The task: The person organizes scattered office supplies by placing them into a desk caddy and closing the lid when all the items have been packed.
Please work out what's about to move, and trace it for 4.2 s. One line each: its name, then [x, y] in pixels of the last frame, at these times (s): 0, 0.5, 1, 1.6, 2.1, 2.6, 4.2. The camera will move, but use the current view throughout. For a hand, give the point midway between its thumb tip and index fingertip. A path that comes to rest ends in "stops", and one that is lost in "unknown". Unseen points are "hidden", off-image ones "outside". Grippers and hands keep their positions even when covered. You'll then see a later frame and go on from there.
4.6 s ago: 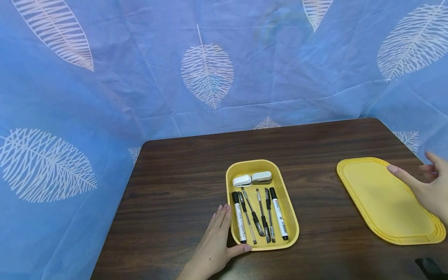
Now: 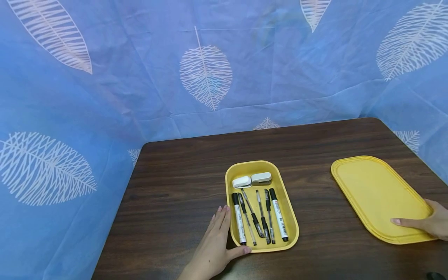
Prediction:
yellow plastic lid: hidden hidden [385, 191] [380, 189] [372, 189] [370, 188] [356, 182]

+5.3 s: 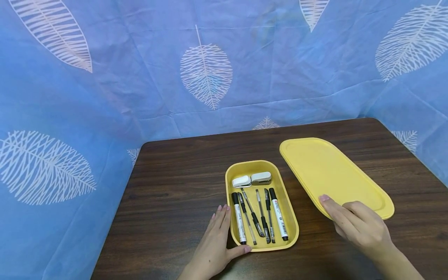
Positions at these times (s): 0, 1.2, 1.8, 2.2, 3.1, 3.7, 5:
yellow plastic lid: [334, 179] [292, 179] [277, 184] [272, 185] [262, 197] [261, 202] [260, 205]
left hand: [245, 225] [260, 200] [254, 188] [248, 189] [238, 194] [237, 200] [236, 203]
right hand: [335, 204] [291, 210] [272, 216] [266, 222] [295, 190] [295, 196] [294, 199]

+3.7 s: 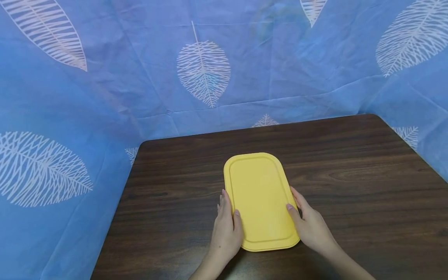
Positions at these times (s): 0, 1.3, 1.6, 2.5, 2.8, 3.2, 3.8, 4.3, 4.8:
right hand: [295, 194] [293, 197] [290, 197] [287, 205] [287, 205] [286, 198] [292, 163] unknown

